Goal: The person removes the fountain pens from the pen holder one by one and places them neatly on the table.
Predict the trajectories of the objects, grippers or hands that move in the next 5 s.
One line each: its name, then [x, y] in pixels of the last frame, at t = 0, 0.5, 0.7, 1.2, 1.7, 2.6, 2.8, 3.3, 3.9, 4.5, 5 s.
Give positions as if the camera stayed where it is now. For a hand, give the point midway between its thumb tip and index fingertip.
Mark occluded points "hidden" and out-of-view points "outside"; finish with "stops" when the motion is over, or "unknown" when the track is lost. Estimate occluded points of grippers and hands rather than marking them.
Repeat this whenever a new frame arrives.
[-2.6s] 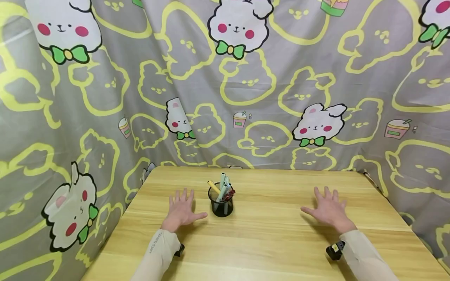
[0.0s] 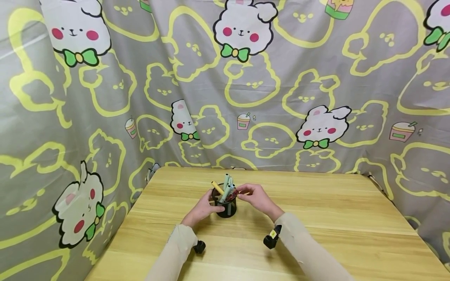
dark red fountain pen: [233, 196] [233, 196] [233, 196] [232, 194] [235, 190] [243, 180] [244, 179] [250, 174] [264, 180] [265, 195] [264, 202]
right hand: [236, 194] [234, 195] [234, 194] [235, 189] [239, 183] [251, 169] [253, 167] [260, 161] [271, 162] [269, 176] [266, 184]

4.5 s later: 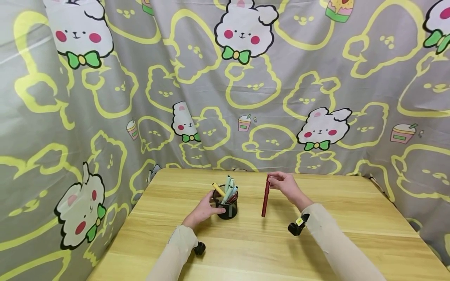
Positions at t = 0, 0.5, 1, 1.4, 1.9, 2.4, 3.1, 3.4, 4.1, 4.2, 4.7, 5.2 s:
dark red fountain pen: [266, 197] [265, 204] [262, 209] [261, 211] [260, 212] [260, 212] [260, 216] stops
right hand: [270, 178] [267, 185] [265, 191] [263, 193] [262, 196] [262, 197] [265, 198] [265, 194] [248, 194] [246, 195] [238, 198] [235, 199]

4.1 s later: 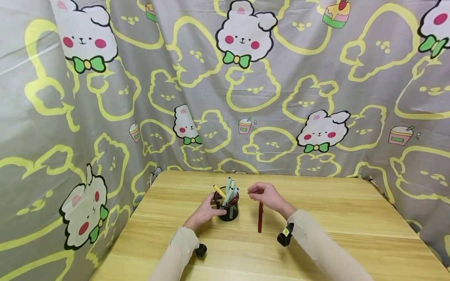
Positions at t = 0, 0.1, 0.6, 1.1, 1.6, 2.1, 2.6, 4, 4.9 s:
dark red fountain pen: [233, 200] [233, 200] [233, 200] [234, 200] [233, 200] [233, 199] [235, 197] [251, 186] [265, 192]
right hand: [249, 195] [247, 196] [238, 199] [236, 200] [233, 200] [235, 197] [239, 192] [263, 174] [274, 175]

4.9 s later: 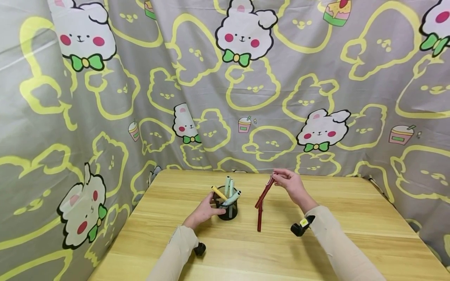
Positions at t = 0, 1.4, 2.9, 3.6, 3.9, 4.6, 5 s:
dark red fountain pen: [264, 191] [269, 210] [267, 214] stops
right hand: [274, 174] [272, 193] [269, 199] [268, 200] [269, 200] [268, 197] [262, 195]

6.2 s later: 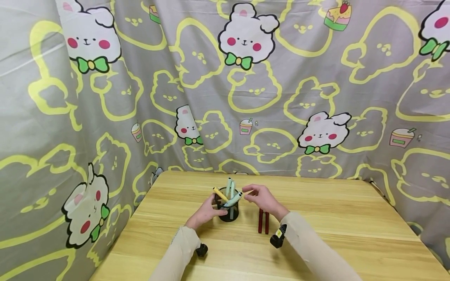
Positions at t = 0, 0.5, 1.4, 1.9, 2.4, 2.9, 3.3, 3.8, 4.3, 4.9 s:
light blue fountain pen: hidden hidden [237, 196] [237, 195] [239, 192] [242, 188] [247, 185] [254, 180] [263, 180] [279, 191]
right hand: [244, 195] [240, 195] [239, 195] [241, 191] [245, 186] [251, 181] [258, 177] [267, 173] [277, 171] [288, 177]

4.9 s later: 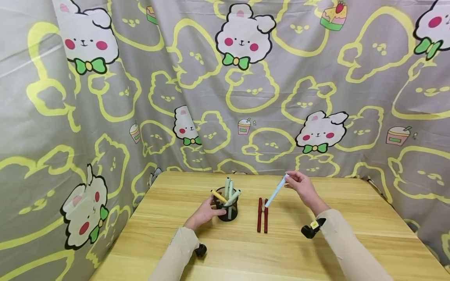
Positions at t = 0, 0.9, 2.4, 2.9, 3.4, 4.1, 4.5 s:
light blue fountain pen: [277, 190] [284, 207] [274, 216] stops
right hand: [286, 176] [288, 187] [277, 198] [276, 199] [275, 200] [277, 199] [273, 195]

